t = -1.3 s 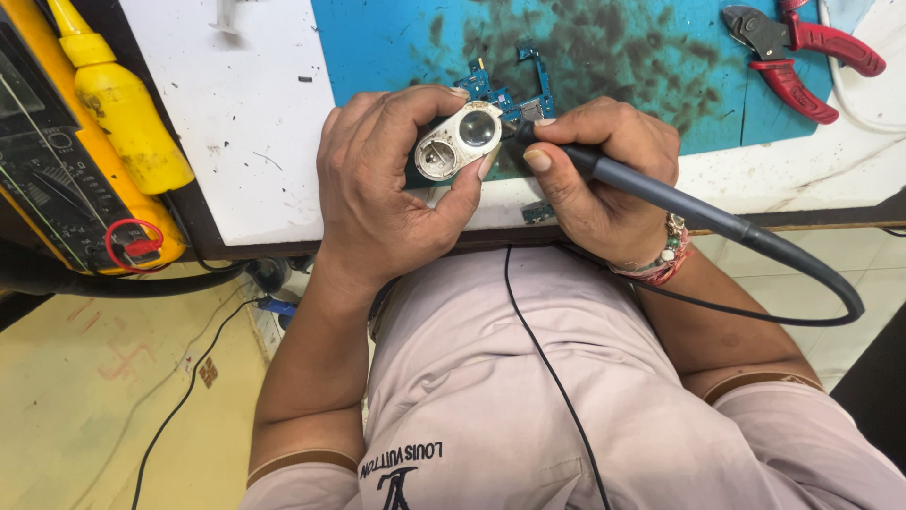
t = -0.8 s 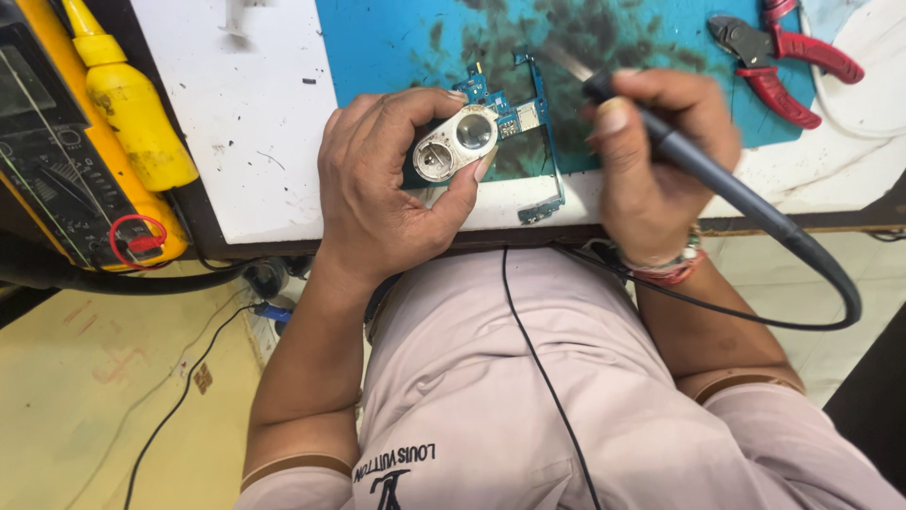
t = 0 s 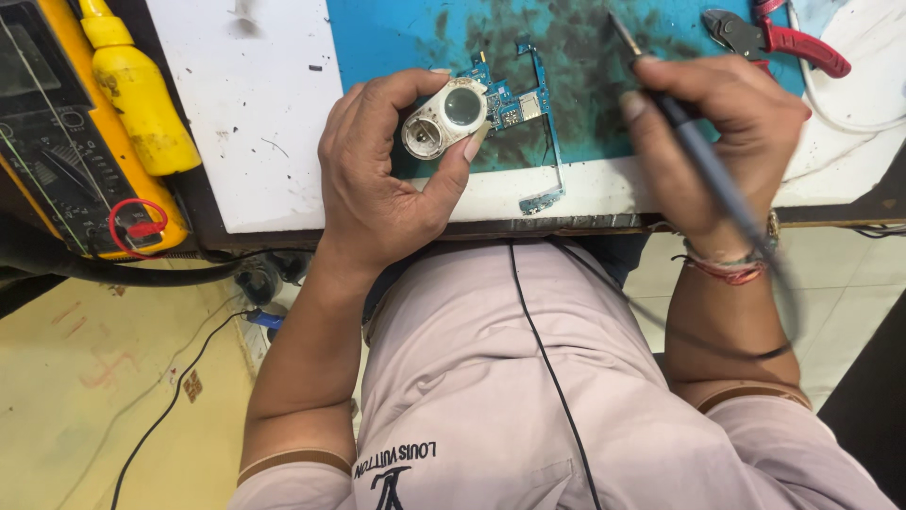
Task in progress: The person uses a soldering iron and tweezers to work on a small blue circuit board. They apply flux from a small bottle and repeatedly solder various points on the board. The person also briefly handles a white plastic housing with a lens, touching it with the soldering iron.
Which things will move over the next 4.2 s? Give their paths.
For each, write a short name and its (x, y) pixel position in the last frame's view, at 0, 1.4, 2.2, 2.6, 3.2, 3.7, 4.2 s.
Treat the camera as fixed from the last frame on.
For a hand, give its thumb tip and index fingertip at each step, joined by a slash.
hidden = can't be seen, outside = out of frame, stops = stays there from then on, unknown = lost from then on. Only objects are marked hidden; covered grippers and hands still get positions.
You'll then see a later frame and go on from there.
white magnifier loupe housing with lens: (443, 120) (466, 127) stops
grey-handled soldering iron: (697, 149) (657, 169) (645, 180) (644, 179) (640, 179) stops
left hand: (472, 137)/(441, 93) (482, 145)/(473, 88) stops
right hand: (651, 105)/(650, 77) (578, 117)/(586, 117) (553, 130)/(571, 126) (547, 129)/(565, 126) (542, 129)/(560, 128) stops

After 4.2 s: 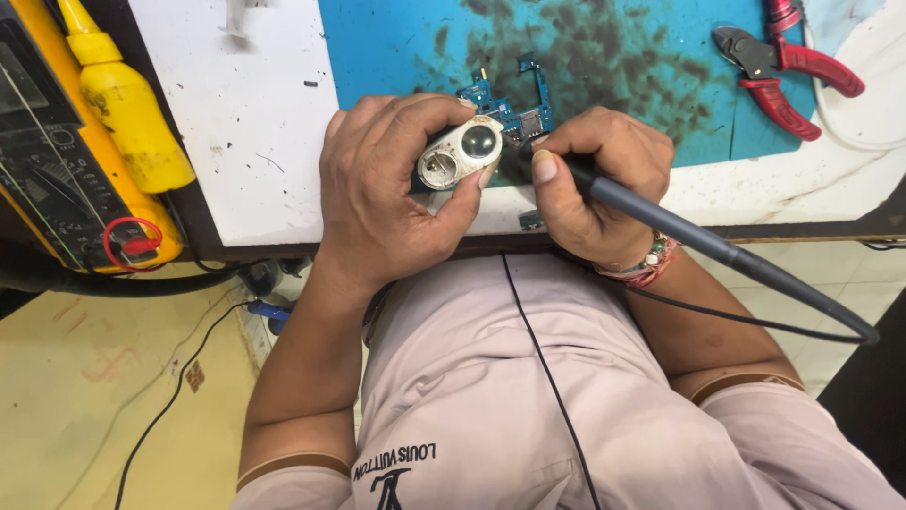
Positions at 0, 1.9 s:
white magnifier loupe housing with lens: (459, 154) (450, 200)
left hand: (478, 169)/(464, 120) (469, 213)/(442, 153)
right hand: (542, 151)/(557, 147) outside

